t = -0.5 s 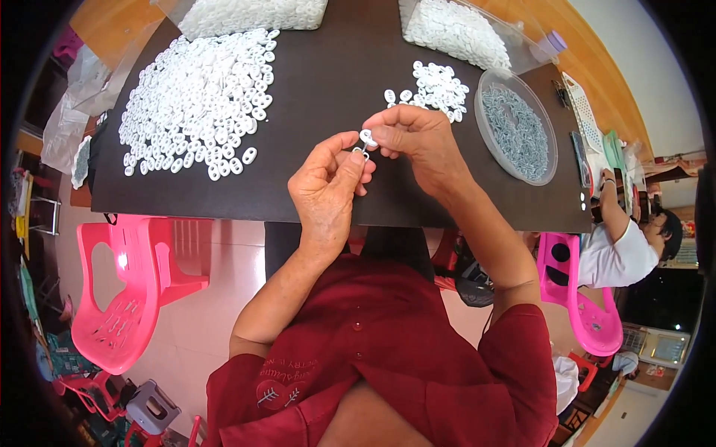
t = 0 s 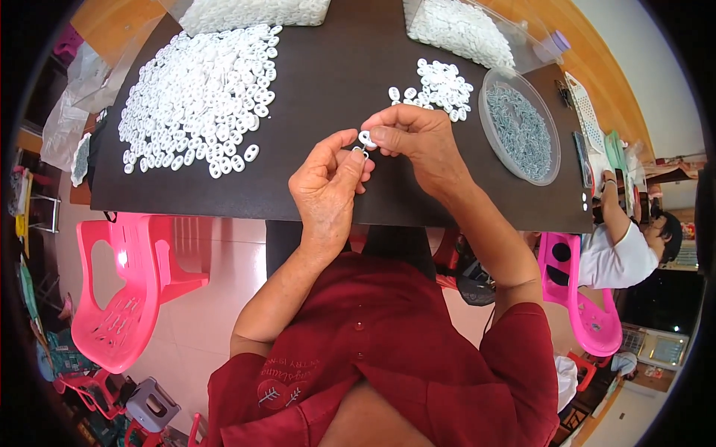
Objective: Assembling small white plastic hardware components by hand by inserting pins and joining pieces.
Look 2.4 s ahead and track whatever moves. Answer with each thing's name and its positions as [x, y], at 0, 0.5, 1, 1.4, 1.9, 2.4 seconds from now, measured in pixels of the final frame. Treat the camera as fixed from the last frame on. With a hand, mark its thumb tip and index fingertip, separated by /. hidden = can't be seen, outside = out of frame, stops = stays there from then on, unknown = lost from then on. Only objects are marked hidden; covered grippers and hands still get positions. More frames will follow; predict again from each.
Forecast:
right hand: [373, 132]/[366, 127] [370, 137]/[362, 127] [370, 137]/[361, 128] [370, 140]/[359, 132] [379, 141]/[368, 137] [375, 157]/[374, 136]

